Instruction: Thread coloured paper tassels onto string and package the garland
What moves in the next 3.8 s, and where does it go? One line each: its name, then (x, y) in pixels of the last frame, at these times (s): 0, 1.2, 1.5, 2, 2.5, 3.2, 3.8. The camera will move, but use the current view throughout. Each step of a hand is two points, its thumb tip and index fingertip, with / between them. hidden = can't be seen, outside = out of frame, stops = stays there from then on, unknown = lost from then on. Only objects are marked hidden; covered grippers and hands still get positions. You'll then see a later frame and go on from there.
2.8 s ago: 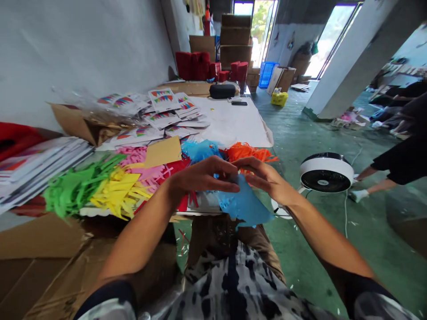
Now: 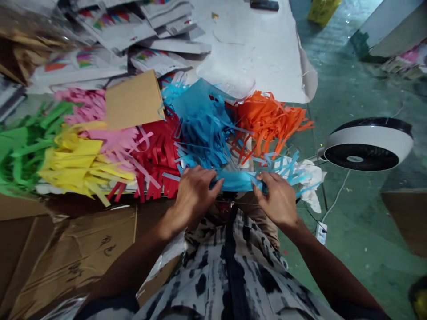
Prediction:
blue fringed tissue paper sheet: (238, 181) (247, 180) (242, 186) (240, 189) (240, 184) stops
left hand: (221, 180)/(214, 185) (241, 205)/(247, 189) (228, 206)/(237, 195) (225, 198)/(225, 194) (223, 180)/(214, 185) (222, 182)/(214, 186) (228, 185)/(234, 177)
right hand: (255, 183)/(256, 181) (276, 187)/(267, 175) (253, 205)/(248, 197) (261, 195)/(259, 196) (259, 184)/(258, 185) (253, 186)/(258, 188) (254, 184)/(258, 188)

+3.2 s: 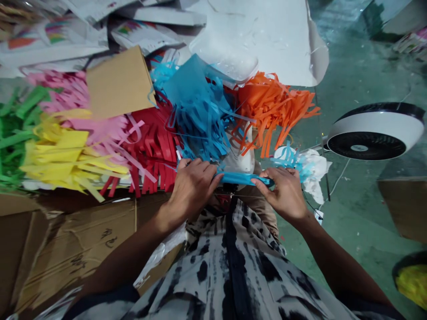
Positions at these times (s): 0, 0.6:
left hand: (221, 174)/(213, 179) (228, 178)/(234, 169)

